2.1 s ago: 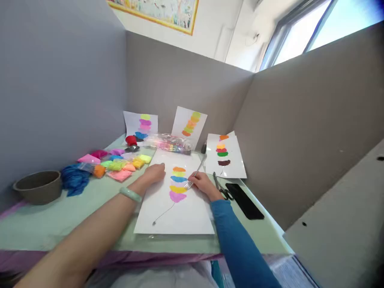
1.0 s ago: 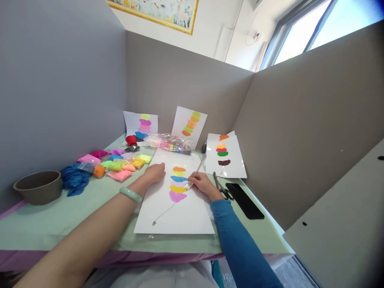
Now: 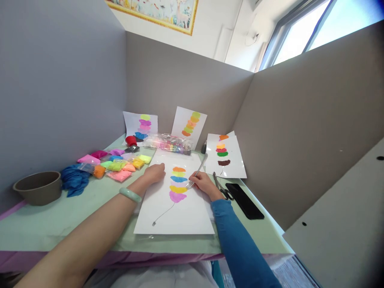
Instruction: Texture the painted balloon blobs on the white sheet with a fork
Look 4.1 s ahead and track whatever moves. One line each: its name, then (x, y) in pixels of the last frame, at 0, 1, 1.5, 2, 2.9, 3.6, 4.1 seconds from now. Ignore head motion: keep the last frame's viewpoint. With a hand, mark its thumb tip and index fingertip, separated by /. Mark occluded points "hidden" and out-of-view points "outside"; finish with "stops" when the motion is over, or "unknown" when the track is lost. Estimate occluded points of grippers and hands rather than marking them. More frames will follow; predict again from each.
metal fork: (197, 172) (196, 173) (200, 171) (195, 166) (165, 166) (165, 169) (164, 169)
left hand: (164, 172)/(163, 171) (164, 172)/(163, 171) (164, 172)/(163, 171) (184, 185)/(186, 177) (174, 179)/(171, 175) (173, 183)/(169, 179) (171, 182)/(168, 179)
right hand: (190, 178)/(191, 181) (190, 179)/(190, 182) (193, 175)/(193, 178) (185, 176)/(185, 175) (193, 172)/(192, 180) stops

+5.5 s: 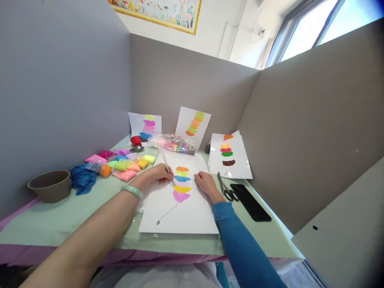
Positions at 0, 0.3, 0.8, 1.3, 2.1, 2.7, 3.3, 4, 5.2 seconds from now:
metal fork: (168, 169) (167, 168) (166, 167) (167, 168) (164, 160) (163, 155) (187, 166) (197, 161) (206, 167)
left hand: (174, 180)/(172, 178) (174, 180)/(171, 178) (173, 180)/(171, 177) (174, 179)/(172, 177) (174, 163)/(169, 169) (164, 160)/(163, 167) (180, 171)/(177, 175) (183, 166)/(178, 173) (174, 171)/(172, 170)
right hand: (197, 176)/(197, 181) (197, 175)/(197, 181) (197, 176)/(197, 181) (197, 176)/(197, 181) (197, 175)/(196, 180) (195, 178)/(198, 178) (195, 170)/(195, 168) (197, 157)/(192, 161) (203, 163)/(201, 166)

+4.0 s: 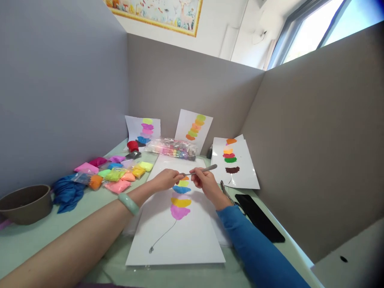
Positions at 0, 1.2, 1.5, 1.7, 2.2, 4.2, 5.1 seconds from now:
metal fork: (198, 171) (208, 177) (208, 177) (202, 175) (202, 175) (219, 184) (225, 182)
left hand: (183, 176)/(177, 184) (172, 181)/(171, 179) (171, 181)/(169, 184) (169, 183)/(169, 183) (172, 187)/(171, 179) (209, 150)/(211, 145) (216, 157)/(224, 153)
right hand: (197, 167)/(193, 171) (204, 172)/(202, 175) (205, 173)/(202, 175) (200, 172)/(195, 175) (203, 171)/(198, 176) (213, 169)/(200, 167) (208, 168)/(204, 166)

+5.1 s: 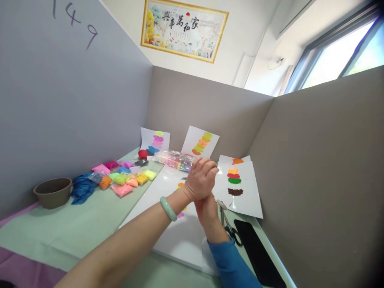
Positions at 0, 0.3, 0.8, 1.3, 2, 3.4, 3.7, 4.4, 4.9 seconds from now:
metal fork: (218, 202) (216, 205) (217, 204) (215, 203) (215, 204) hidden (210, 201) (209, 198) (208, 197)
left hand: (211, 175)/(220, 172) (214, 178)/(221, 175) (216, 180)/(223, 178) (212, 180)/(219, 178) (212, 181)/(219, 179) (211, 184)/(219, 181) (212, 183)/(219, 180) (211, 184)/(219, 181) (201, 174)/(206, 171)

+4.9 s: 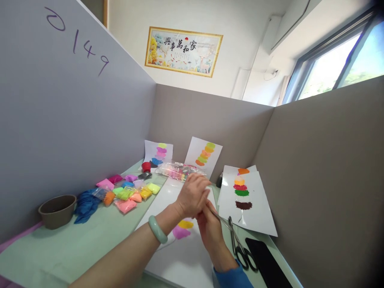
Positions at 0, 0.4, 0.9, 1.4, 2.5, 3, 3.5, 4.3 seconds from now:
metal fork: (215, 214) (229, 207) (217, 207) (214, 213) (216, 215) (216, 215) (220, 217) (223, 215)
left hand: (207, 189)/(212, 186) (173, 194)/(174, 194) (176, 208)/(175, 202) (177, 207)/(175, 199) unknown
right hand: (205, 202)/(202, 200) (226, 197)/(217, 202) (214, 199)/(208, 203) (210, 206)/(204, 212) (211, 207)/(205, 210) (211, 207)/(207, 208) (217, 206)/(208, 210) (210, 205)/(210, 211)

